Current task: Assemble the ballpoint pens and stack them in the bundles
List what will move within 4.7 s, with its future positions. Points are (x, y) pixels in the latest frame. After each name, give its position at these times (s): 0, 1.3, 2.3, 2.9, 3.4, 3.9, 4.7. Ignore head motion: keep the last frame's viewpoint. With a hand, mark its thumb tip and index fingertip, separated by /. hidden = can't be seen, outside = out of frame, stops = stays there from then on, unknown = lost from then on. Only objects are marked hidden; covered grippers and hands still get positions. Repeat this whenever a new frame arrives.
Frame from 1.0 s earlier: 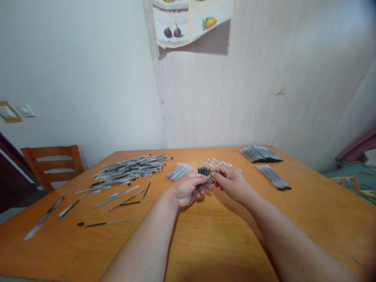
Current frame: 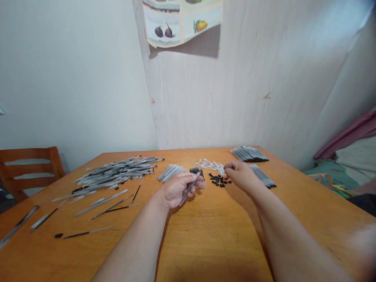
small black pen end cap: hidden (226, 184) (209, 176) (207, 178) stops
left hand: (197, 177)/(202, 180) (198, 177)/(201, 180) (203, 181)/(207, 186) (203, 183)/(208, 186) stops
right hand: (228, 171)/(225, 174) (231, 194)/(228, 191) (210, 176)/(211, 174) (211, 179)/(208, 177) (211, 180)/(207, 179) (210, 181)/(207, 179) (208, 182)/(206, 181)

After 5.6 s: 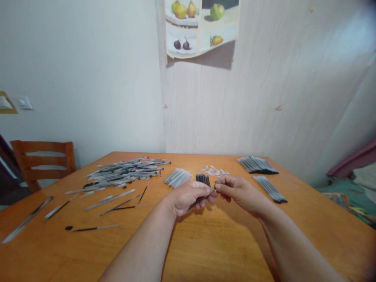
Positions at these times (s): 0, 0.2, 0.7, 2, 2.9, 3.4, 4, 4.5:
right hand: (216, 186)/(218, 193) (215, 185)/(218, 196) (214, 179)/(217, 200) (218, 177)/(220, 191) (214, 180)/(218, 198) (217, 183)/(216, 189) stops

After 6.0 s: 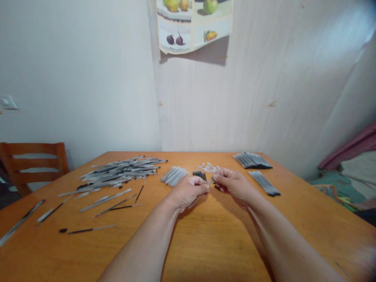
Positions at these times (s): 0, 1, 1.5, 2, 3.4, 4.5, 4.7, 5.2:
translucent grey ballpoint pen barrel: (199, 193) (192, 183) (189, 180) (189, 180) (189, 181) (186, 171) stops
small black pen end cap: (212, 181) (197, 164) (189, 161) (185, 162) (186, 163) (174, 159) stops
clear plastic pen tip: hidden hidden hidden hidden (236, 180) (208, 183) (205, 187) (202, 187)
left hand: (211, 187)/(209, 192) (199, 172)/(197, 177) (194, 170)/(191, 172) (192, 170)/(189, 172) (191, 171)/(190, 173) (185, 164)/(183, 166) stops
right hand: (213, 175)/(220, 183) (230, 185)/(230, 188) (237, 182)/(236, 183) (240, 178)/(238, 181) (240, 181)/(240, 182) (209, 185)/(212, 189) (205, 189)/(207, 192) (203, 188)/(205, 191)

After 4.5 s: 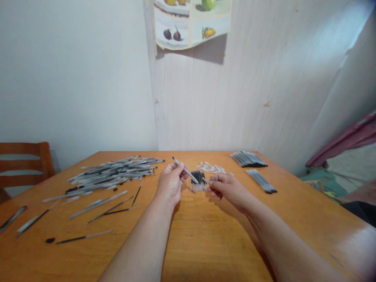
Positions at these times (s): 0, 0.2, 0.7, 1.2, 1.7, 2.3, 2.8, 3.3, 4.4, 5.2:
translucent grey ballpoint pen barrel: (186, 171) (186, 171) (186, 171) (189, 172) (191, 171) (192, 171) (192, 172) (192, 171) (192, 168) (205, 171)
small black pen end cap: (173, 158) (173, 158) (173, 158) (176, 160) (176, 161) (177, 161) (178, 160) (178, 160) (178, 156) (213, 162)
left hand: (185, 164)/(182, 165) (185, 163)/(182, 166) (186, 164)/(182, 166) (189, 165)/(186, 167) (191, 165)/(187, 167) (192, 166)/(188, 169) (193, 167)/(189, 168) (193, 166)/(189, 168) (197, 166)/(195, 168) (208, 178)/(210, 175)
right hand: (210, 185)/(212, 189) (206, 188)/(208, 192) (204, 188)/(206, 191) (203, 186)/(206, 190) (204, 182)/(207, 188) (207, 184)/(208, 190) (207, 184)/(209, 190) (207, 183)/(209, 190) (203, 180)/(205, 187) (218, 167)/(214, 167)

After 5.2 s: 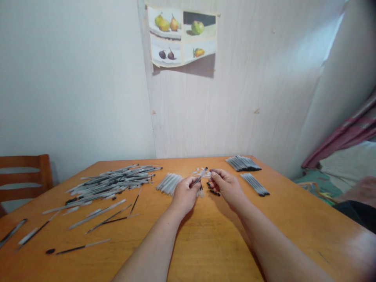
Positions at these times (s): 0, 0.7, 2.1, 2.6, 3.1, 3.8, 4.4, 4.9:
translucent grey ballpoint pen barrel: (200, 177) (202, 183) (246, 166) hidden hidden hidden hidden hidden
left hand: (203, 184)/(205, 181) (194, 185)/(197, 184) (184, 178)/(181, 171) (184, 179)/(181, 171) (184, 179)/(182, 172) stops
right hand: (212, 173)/(209, 173) (211, 183)/(213, 190) (245, 167)/(245, 171) (237, 166)/(237, 169) (235, 169)/(236, 172) (238, 168)/(239, 170) (235, 169)/(237, 171) (239, 167)/(240, 170)

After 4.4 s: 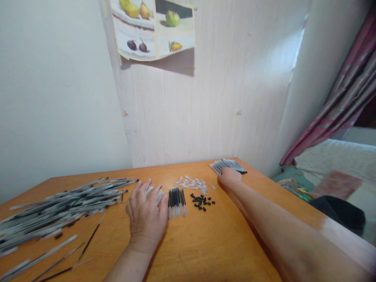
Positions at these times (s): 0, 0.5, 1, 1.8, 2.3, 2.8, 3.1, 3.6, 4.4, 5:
translucent grey ballpoint pen barrel: hidden hidden (249, 179) (247, 187) stops
left hand: (164, 196)/(162, 188) (164, 196)/(162, 188) (166, 195)/(162, 186) (166, 196)/(165, 186) (165, 197)/(165, 186) (166, 197)/(165, 186) (166, 197)/(165, 187) (165, 196)/(164, 187) (143, 195)/(145, 193) (151, 212)/(152, 210)
right hand: (221, 175)/(224, 177) (225, 173)/(226, 175) (259, 186)/(263, 192) (259, 195)/(261, 198) (258, 195)/(255, 197) (258, 195)/(251, 195) (258, 194)/(251, 194) (260, 191)/(254, 190) (241, 184)/(236, 181) (193, 193)/(189, 194)

